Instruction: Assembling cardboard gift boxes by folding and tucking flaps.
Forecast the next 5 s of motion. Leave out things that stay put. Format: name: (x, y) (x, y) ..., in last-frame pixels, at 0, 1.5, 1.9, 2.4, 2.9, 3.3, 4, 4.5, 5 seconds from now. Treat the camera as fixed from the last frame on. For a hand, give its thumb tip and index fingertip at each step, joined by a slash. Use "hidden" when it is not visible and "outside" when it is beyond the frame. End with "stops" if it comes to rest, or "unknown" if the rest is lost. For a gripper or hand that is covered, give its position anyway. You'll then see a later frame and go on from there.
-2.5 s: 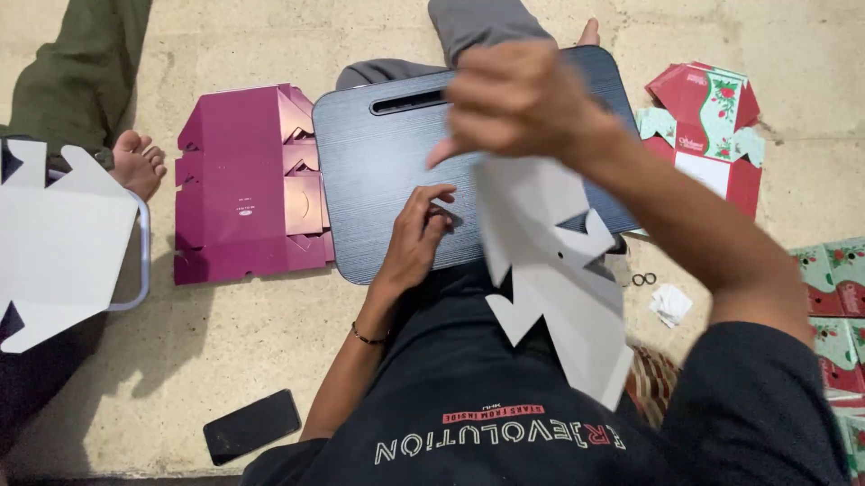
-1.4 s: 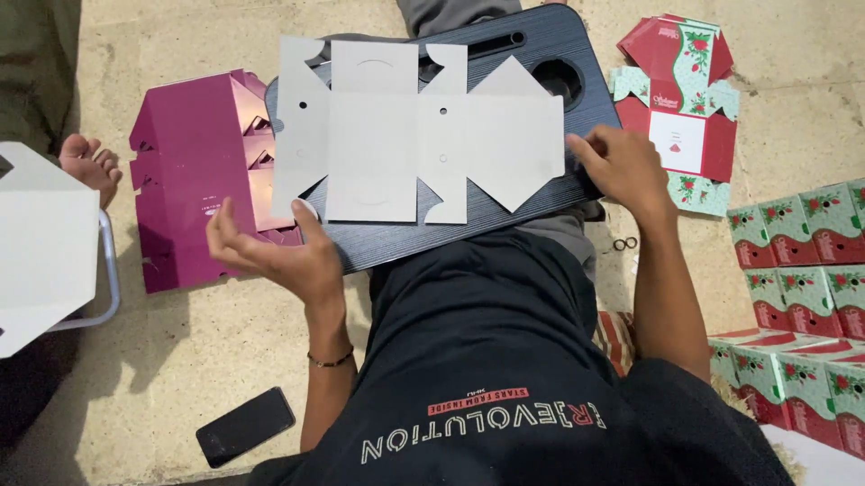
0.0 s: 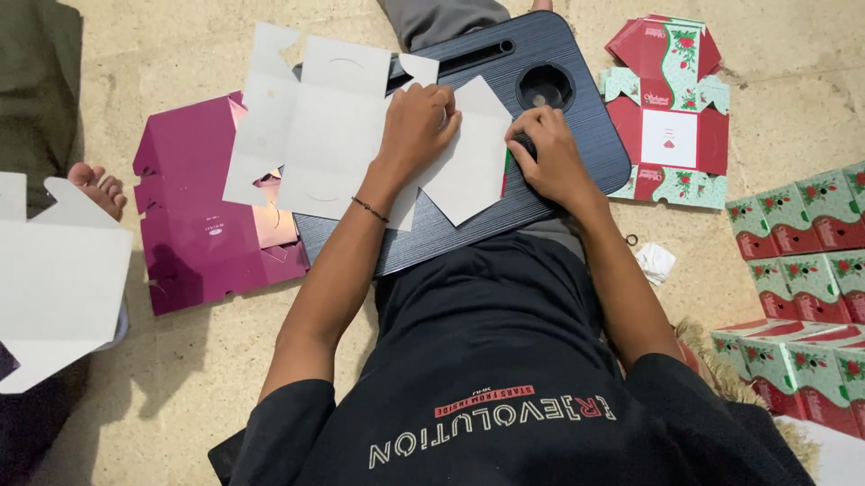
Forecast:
red and green floral gift box blank with white inside: (368, 138) (362, 132) (361, 133) (363, 133) (362, 133) (362, 133) (362, 134) (397, 99) (490, 70)
left hand: (458, 111)/(447, 118) (479, 125)/(470, 127) (480, 125)/(471, 125) (480, 127)/(472, 128) (479, 128)/(471, 130) (479, 128)/(471, 128) (507, 154)/(477, 149) (513, 176)/(492, 151) (499, 133)/(484, 128)
right hand: (514, 143)/(511, 137) (484, 164)/(510, 90) (502, 131)/(509, 95) (492, 140)/(510, 98) (485, 153)/(507, 97) (496, 138)/(504, 104) (495, 143)/(499, 115) (531, 120)/(537, 120) (602, 117)/(619, 117)

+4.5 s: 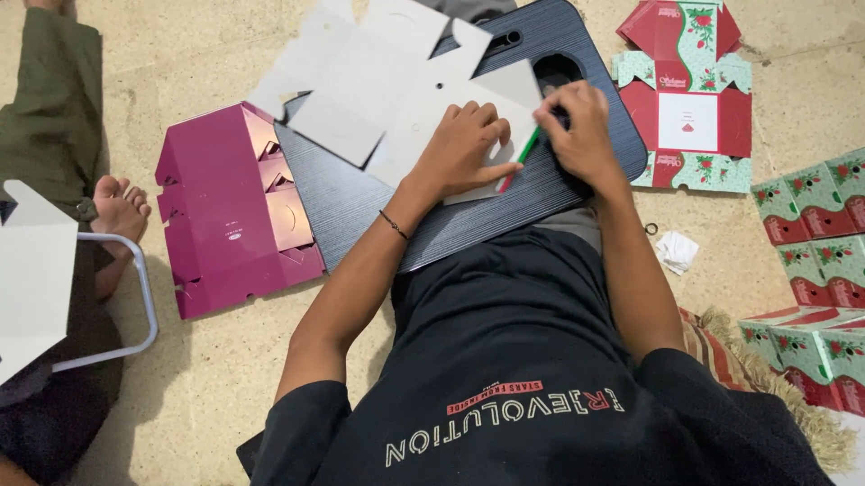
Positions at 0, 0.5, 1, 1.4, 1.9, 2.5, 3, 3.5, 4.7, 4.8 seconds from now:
red and green floral gift box blank with white inside: (403, 97) (493, 62) (503, 82) (487, 91) (468, 115) (445, 124) (431, 127) stops
left hand: (523, 168)/(500, 144) (506, 125)/(491, 121) (549, 205)/(562, 168) (488, 117)/(495, 115) (461, 115)/(456, 126) (459, 124)/(443, 101) (487, 131)/(479, 86) (487, 132)/(479, 90) (489, 133)/(466, 87) (488, 130)/(455, 90)
right hand: (540, 111)/(546, 111) (613, 103)/(631, 102) (610, 129)/(611, 112) (539, 121)/(564, 67) (525, 125)/(536, 102) (498, 193)/(508, 131) (476, 232)/(470, 170) (483, 210)/(497, 184) (497, 165)/(506, 137) (498, 166)/(503, 144)

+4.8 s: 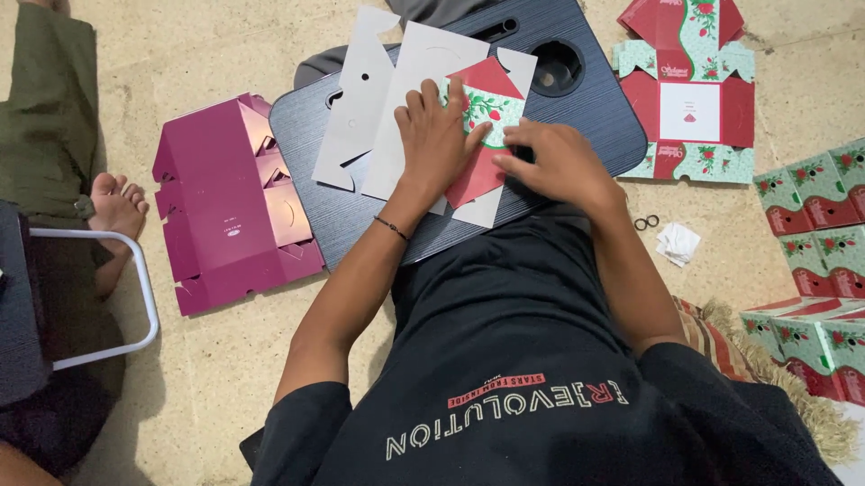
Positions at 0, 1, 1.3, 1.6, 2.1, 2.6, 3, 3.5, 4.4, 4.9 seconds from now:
red and green floral gift box blank with white inside: (432, 121) (497, 130) (476, 135) (469, 137) (468, 137) (469, 136) (466, 136) (462, 134) (463, 135) (465, 142)
left hand: (488, 122)/(454, 82) (486, 140)/(473, 153) (470, 120)/(485, 123) (491, 128)/(486, 126) (491, 125)/(486, 118) (492, 125)/(485, 123) (489, 131)/(486, 127) (487, 131)/(485, 126) (490, 133)/(488, 128) (488, 147)/(488, 131)
right hand: (498, 158)/(504, 136) (582, 100)/(625, 70) (523, 143)/(529, 135) (507, 184)/(498, 182) (513, 143)/(516, 143) (522, 128)/(532, 143) (507, 157)/(519, 168) (503, 168)/(518, 177) (605, 81)/(616, 100) (612, 99)/(626, 121)

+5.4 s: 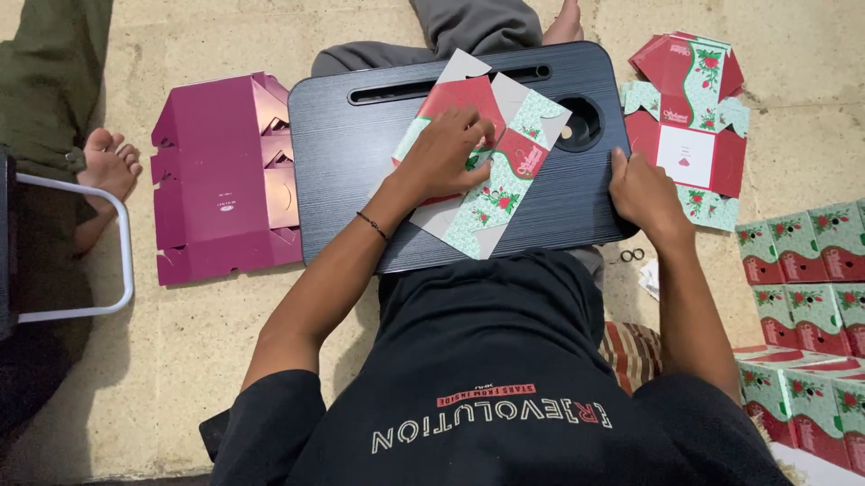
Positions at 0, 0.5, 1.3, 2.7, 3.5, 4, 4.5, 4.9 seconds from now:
red and green floral gift box blank with white inside: (476, 155) (478, 154) (475, 152) (444, 169) (448, 157) stops
left hand: (486, 165)/(487, 142) (482, 158)/(477, 147) (453, 109)/(479, 105) (364, 152)/(381, 144) (418, 87)/(403, 94) (415, 86)/(400, 100) stops
right hand: (611, 151)/(626, 174) (615, 156)/(629, 188) (579, 160)/(604, 169) (453, 261)/(442, 206) (491, 194)/(475, 169) (490, 178)/(481, 171) (490, 175)/(513, 197) (494, 183)/(527, 196)

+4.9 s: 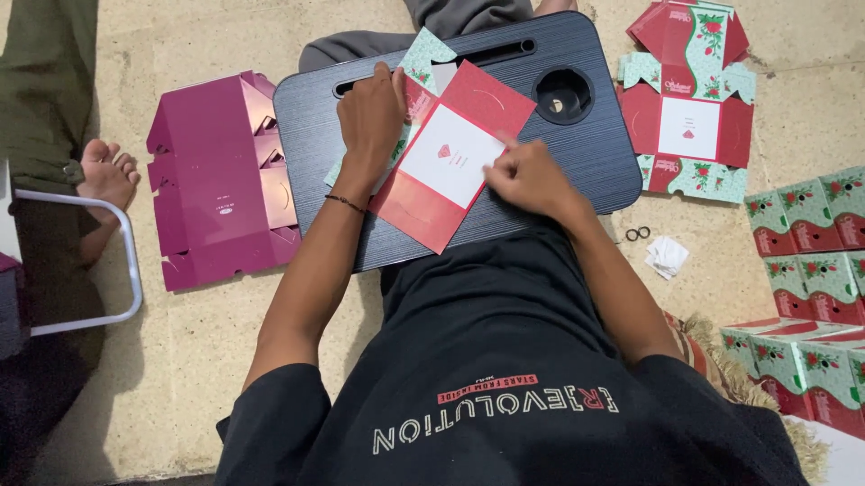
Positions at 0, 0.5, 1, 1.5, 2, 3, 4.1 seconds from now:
red and green floral gift box blank with white inside: (435, 144) (436, 141) (435, 129) (426, 103) (432, 76) (486, 76) (498, 82)
left hand: (399, 70)/(386, 89) (398, 69)/(385, 89) (380, 61)/(368, 84) (365, 52)/(361, 80) (408, 85)/(400, 82) (455, 117)/(444, 81) (472, 202)/(477, 127)
right hand: (487, 169)/(521, 180) (499, 171)/(522, 176) (475, 175)/(481, 171) (452, 226)/(449, 155) (512, 123)/(534, 79) (471, 178)/(468, 148) (472, 188)/(481, 152)

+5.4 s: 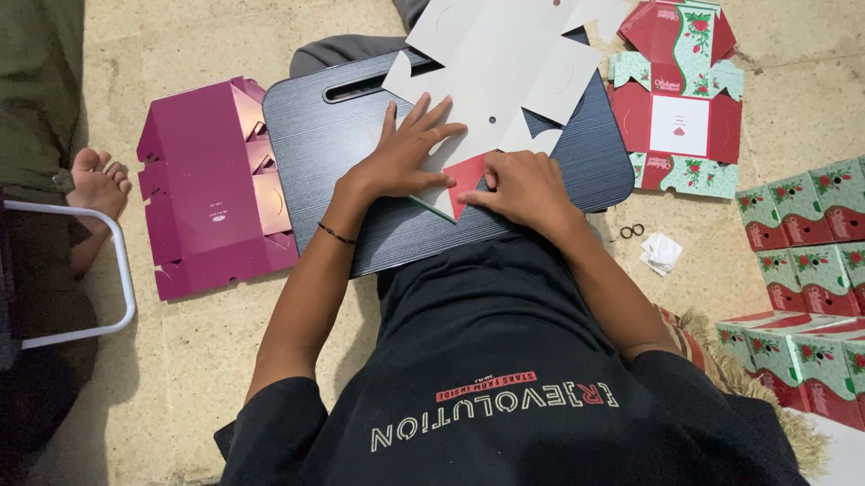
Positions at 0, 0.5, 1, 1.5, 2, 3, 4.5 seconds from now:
red and green floral gift box blank with white inside: (489, 81) (490, 84) (491, 84) (489, 86) (487, 87) (484, 89) (475, 114)
left hand: (458, 185)/(465, 130) (465, 173)/(467, 125) (471, 183)/(467, 125) (469, 171)/(477, 127) (465, 176)/(474, 136) (462, 178)/(483, 129) (452, 202)/(462, 163)
right hand: (465, 193)/(499, 188) (496, 163)/(523, 169) (506, 153)/(517, 116) (467, 205)/(484, 138) (474, 180)/(493, 129) (455, 200)/(485, 142) (478, 202)/(488, 138)

